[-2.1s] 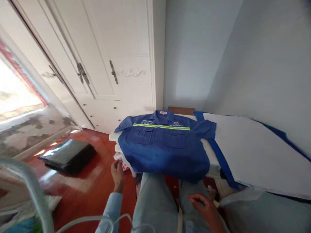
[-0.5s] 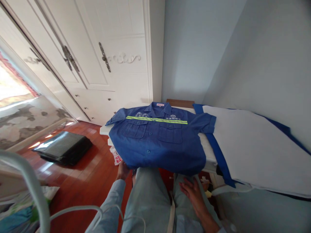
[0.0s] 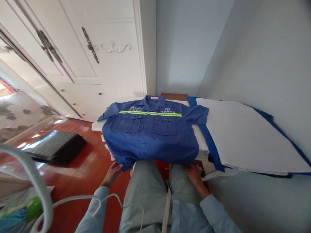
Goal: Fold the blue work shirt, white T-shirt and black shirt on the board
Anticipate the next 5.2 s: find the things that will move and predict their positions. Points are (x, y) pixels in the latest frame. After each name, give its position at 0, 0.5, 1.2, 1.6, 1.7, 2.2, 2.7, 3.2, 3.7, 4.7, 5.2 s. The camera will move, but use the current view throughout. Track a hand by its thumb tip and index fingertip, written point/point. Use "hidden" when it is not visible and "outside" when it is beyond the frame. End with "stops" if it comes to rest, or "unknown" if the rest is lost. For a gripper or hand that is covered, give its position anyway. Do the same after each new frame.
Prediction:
blue work shirt with reflective stripe: (148, 133) (148, 134) (149, 138) (150, 139) (150, 139) (150, 140) (150, 140) (151, 139) (150, 140) (144, 141) (139, 139)
left hand: (122, 164)/(122, 160) (115, 168)/(116, 165) (108, 174)/(111, 174) (110, 179)/(109, 178) (110, 180)/(109, 178) (107, 183)/(106, 178) (107, 183)/(108, 177) (117, 181)/(117, 175) (107, 186)/(100, 167) (80, 166)/(81, 157) (44, 160)/(48, 153)
right hand: (183, 166)/(185, 165) (190, 170)/(189, 168) (188, 181)/(188, 176) (190, 178)/(190, 177) (192, 178)/(191, 176) (194, 177)/(196, 174) (194, 176)/(196, 175) (190, 181)/(192, 175) (195, 182)/(195, 171) (218, 141)/(211, 139) (248, 157)/(241, 151)

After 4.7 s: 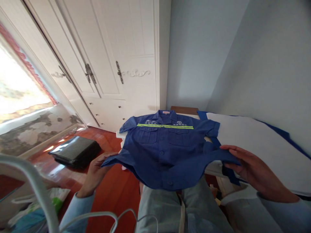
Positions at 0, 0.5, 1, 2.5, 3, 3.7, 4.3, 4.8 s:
blue work shirt with reflective stripe: (164, 147) (164, 144) (164, 149) (170, 125) (164, 150) (165, 152) (166, 152) (161, 147)
left hand: (117, 162)/(116, 156) (100, 154)/(100, 149) (102, 158)/(104, 155) (117, 108)/(119, 107) (101, 177)/(107, 171) (147, 146)/(151, 139) (177, 123)/(172, 119) (175, 121)/(170, 117)
right hand: (228, 150)/(222, 148) (252, 161)/(248, 158) (239, 171)/(230, 173) unknown

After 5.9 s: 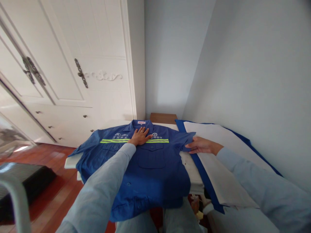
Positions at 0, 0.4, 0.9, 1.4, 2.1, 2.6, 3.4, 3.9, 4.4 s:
left hand: (152, 135)/(148, 129) (152, 136)/(148, 129) (173, 144)/(166, 132) (177, 153)/(165, 136) (177, 153)/(167, 135) (170, 148)/(169, 137) (163, 132)/(163, 127) (170, 137)/(169, 131) (171, 137)/(169, 132)
right hand: (186, 147)/(186, 143) (191, 147)/(191, 144) (184, 148)/(187, 143) (188, 151)/(187, 143) (181, 135)/(182, 134) (168, 146)/(164, 138) (165, 162)/(160, 153) (167, 168)/(165, 153) (168, 170)/(165, 153)

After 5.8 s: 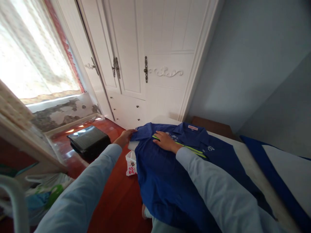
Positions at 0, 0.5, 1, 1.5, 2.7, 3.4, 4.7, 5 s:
left hand: (139, 128)/(137, 128) (156, 122)/(157, 119) (166, 143)/(167, 138) (159, 148)/(159, 138) (158, 148)/(159, 140) (158, 148)/(158, 140) (155, 163)/(154, 146) (155, 162)/(154, 146)
right hand: (153, 140)/(153, 135) (156, 139)/(154, 134) (173, 129)/(172, 126) (170, 128)/(164, 124) (153, 133)/(152, 127) (155, 132)/(156, 126) (146, 144)/(143, 137) (151, 138)/(150, 131)

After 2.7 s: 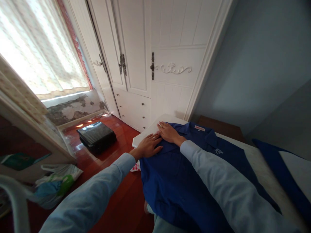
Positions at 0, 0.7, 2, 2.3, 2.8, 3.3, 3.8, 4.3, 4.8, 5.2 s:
left hand: (162, 148)/(164, 139) (163, 148)/(162, 139) (159, 162)/(159, 145) (159, 162)/(159, 145) (160, 162)/(159, 145) (158, 161)/(158, 144) (184, 150)/(183, 138) (193, 145)/(188, 134) (193, 143)/(190, 133) (192, 142)/(189, 134)
right hand: (158, 131)/(157, 125) (160, 131)/(161, 125) (151, 142)/(148, 135) (156, 137)/(154, 130) (160, 133)/(161, 126) (168, 169)/(161, 151) (191, 175)/(183, 156) (205, 161)/(198, 146) (192, 180)/(189, 158) (231, 213)/(221, 182)

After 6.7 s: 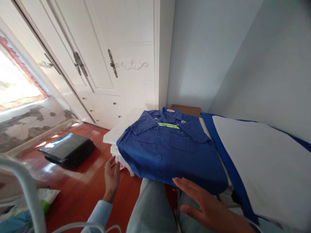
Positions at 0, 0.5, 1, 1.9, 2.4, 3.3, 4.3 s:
blue work shirt with reflective stripe: (163, 148) (165, 150) (164, 150) (166, 151) (165, 155) (162, 165) (167, 165)
left hand: (118, 161)/(115, 157) (132, 164)/(129, 159) (129, 181)/(129, 177) (122, 195)/(121, 184) (104, 205)/(108, 195) (73, 206)/(75, 201) (92, 133)/(93, 130)
right hand: (182, 209)/(174, 182) (178, 195)/(174, 187) (216, 203)/(220, 200) (210, 210)/(210, 205) (226, 227)/(227, 208) outside (272, 159)/(265, 155)

